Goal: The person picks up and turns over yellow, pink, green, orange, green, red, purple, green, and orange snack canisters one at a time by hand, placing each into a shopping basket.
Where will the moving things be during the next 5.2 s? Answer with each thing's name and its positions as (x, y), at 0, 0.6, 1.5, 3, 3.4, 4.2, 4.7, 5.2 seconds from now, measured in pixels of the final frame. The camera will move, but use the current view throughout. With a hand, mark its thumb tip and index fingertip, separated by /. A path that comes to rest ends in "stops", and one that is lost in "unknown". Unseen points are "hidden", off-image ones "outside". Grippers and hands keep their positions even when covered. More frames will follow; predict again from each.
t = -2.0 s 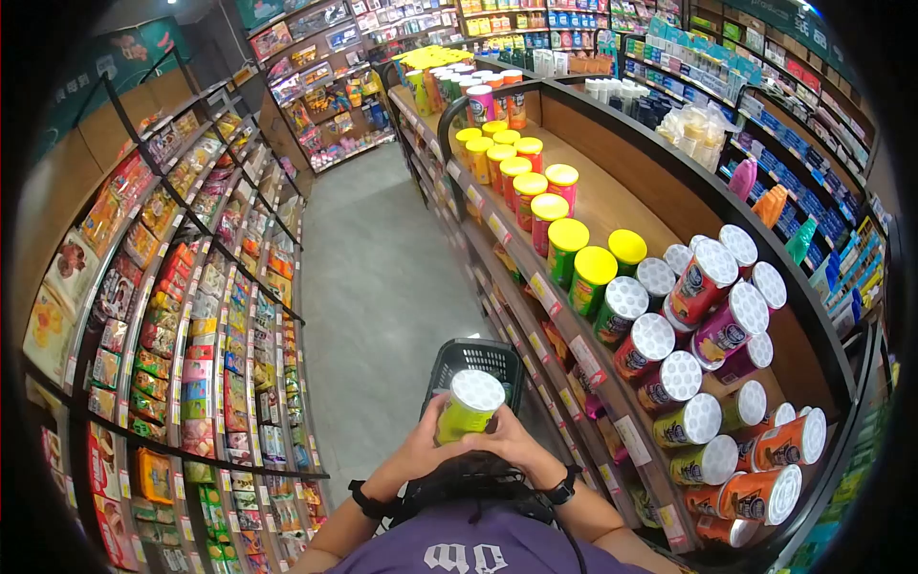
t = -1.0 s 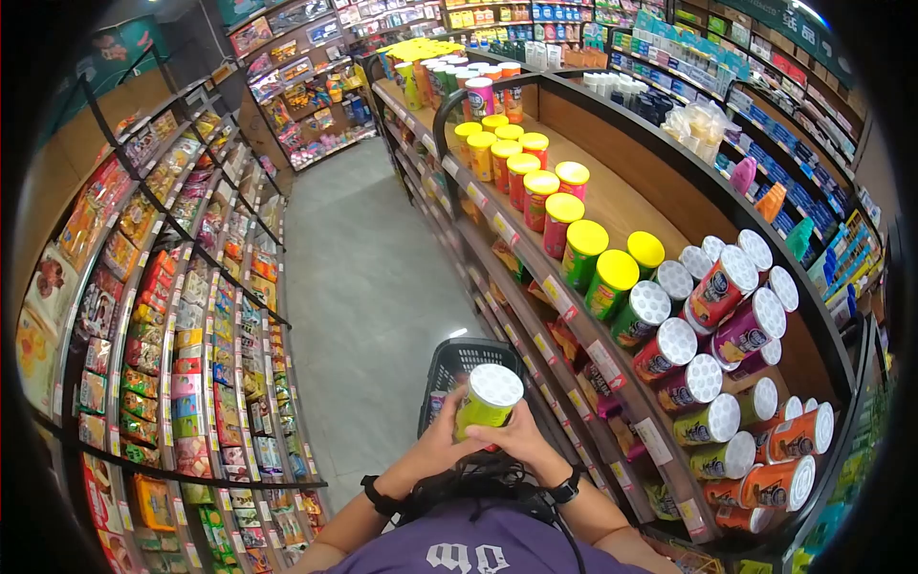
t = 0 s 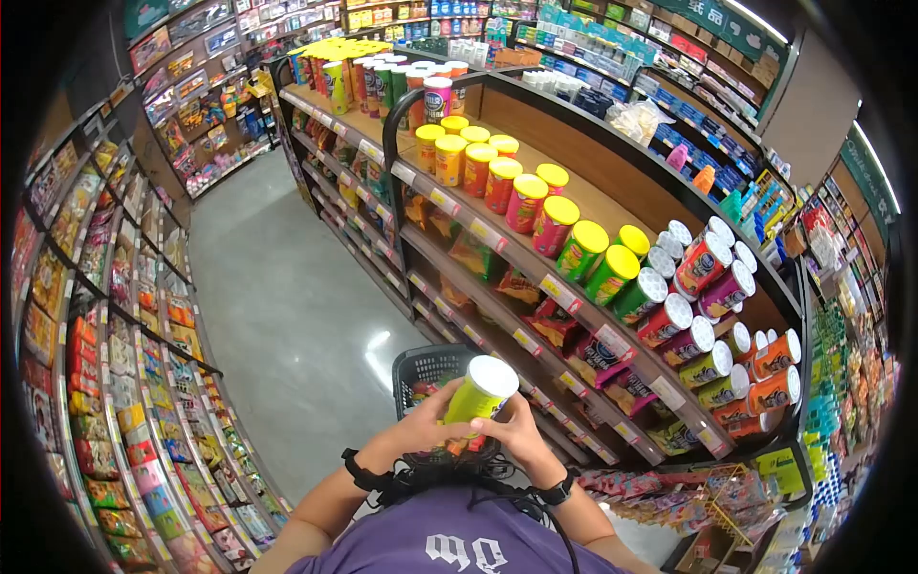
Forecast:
lime green snack canister: (479, 393) (437, 386) (476, 401) (463, 408) (450, 408) (420, 422) (416, 392) (434, 401)
left hand: (473, 431)/(474, 380) (440, 424)/(424, 374) (433, 413)/(429, 391) (444, 430)/(437, 406) (453, 439)/(433, 409) (426, 430)/(411, 431) (422, 402)/(408, 396) (431, 433)/(426, 434)
right hand: (470, 422)/(476, 384) (429, 420)/(440, 374) (461, 408)/(462, 386) (450, 417)/(451, 394) (451, 412)/(442, 402) (475, 456)/(471, 461) (498, 466)/(496, 469) (493, 453)/(489, 456)

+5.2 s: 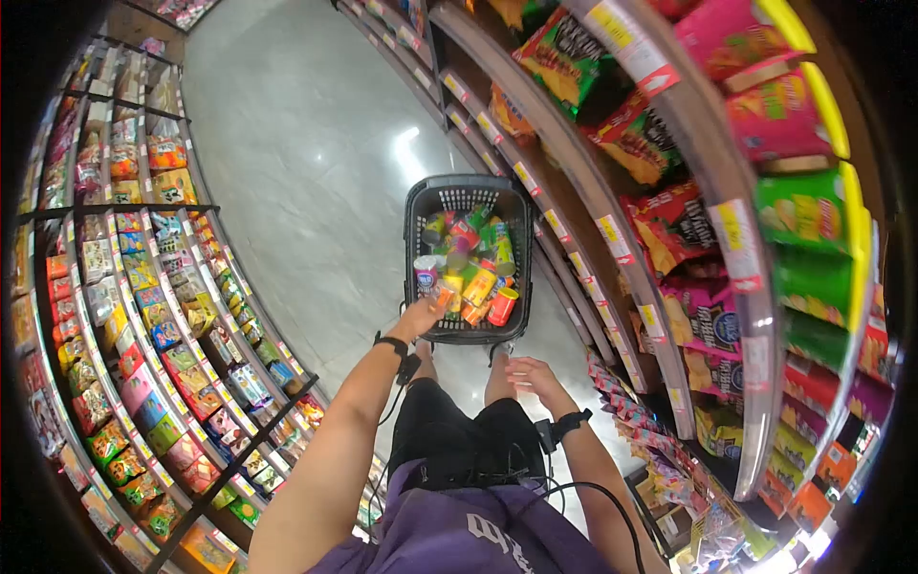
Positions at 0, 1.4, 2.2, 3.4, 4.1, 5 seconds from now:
orange snack canister: hidden (808, 495) (665, 448) (552, 475) (533, 461) (428, 415)
left hand: (443, 310)/(437, 306) (466, 327)/(462, 314) (508, 447)/(514, 411) outside outside outside

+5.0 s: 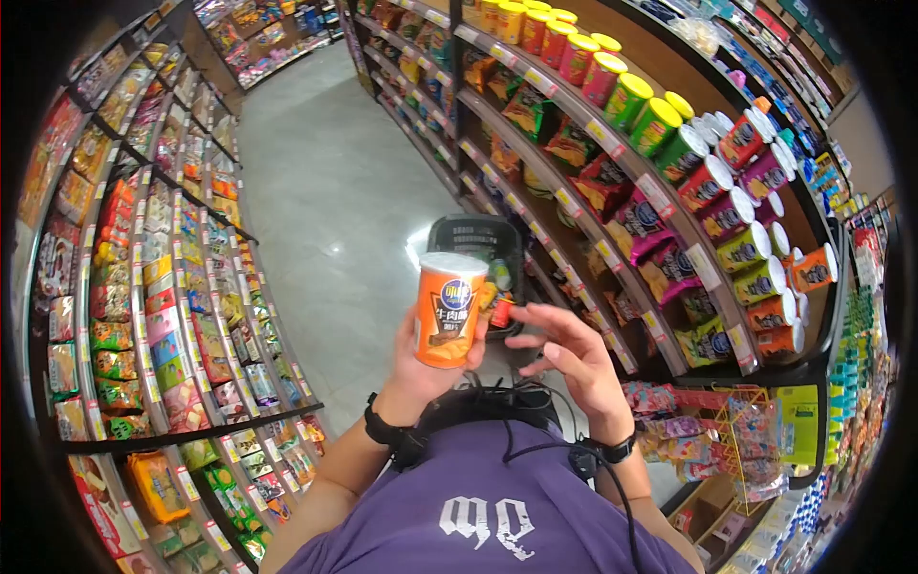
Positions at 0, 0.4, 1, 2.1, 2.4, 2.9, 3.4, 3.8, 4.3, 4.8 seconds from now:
orange snack canister: (449, 309) (443, 307) (493, 354) (491, 252) (491, 252) (491, 252) (491, 252) (491, 252) (491, 252) hidden
orange snack canister: (812, 270) (812, 270) (812, 270) (812, 270) (812, 270) (812, 270) (812, 264) (825, 259) (677, 253) (610, 285)
left hand: (412, 297)/(474, 293) (411, 297)/(466, 289) (480, 327)/(476, 322) (464, 320)/(466, 323) (463, 293)/(467, 295) (545, 279)/(549, 283) (520, 278)/(526, 281) (508, 280)/(513, 282) (556, 282)/(564, 274) (581, 337)/(585, 307)
right hand: (545, 349)/(531, 307) (531, 346)/(511, 320) (498, 327)/(492, 317) (492, 279)/(494, 280) (538, 286)/(537, 288) (738, 308)/(738, 301) (815, 254)/(838, 255) (831, 252)/(849, 253) (730, 217)/(693, 191) (658, 225)/(603, 214)

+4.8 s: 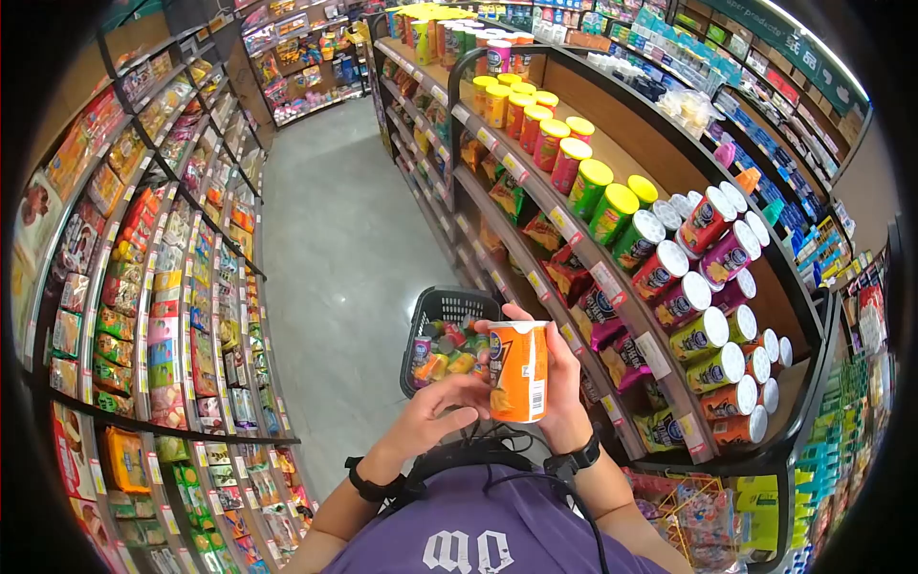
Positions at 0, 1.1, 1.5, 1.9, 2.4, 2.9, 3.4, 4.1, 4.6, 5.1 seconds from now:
orange snack canister: (518, 370) (452, 369) (446, 368) (447, 369) (443, 369) (445, 369) (444, 369) (445, 365) (518, 357) (524, 357)
left hand: (472, 413)/(485, 387) (411, 372)/(475, 365) (399, 364)/(464, 358) (401, 366)/(464, 361) (397, 363)/(461, 356) (400, 361)/(464, 360) (400, 361)/(462, 359) (404, 359)/(463, 357) (476, 427)/(497, 386) (470, 425)/(496, 388)
right hand: (557, 319)/(506, 306) (520, 380)/(498, 330) (517, 388)/(492, 343) (513, 397)/(488, 358) (510, 405)/(483, 369) unknown

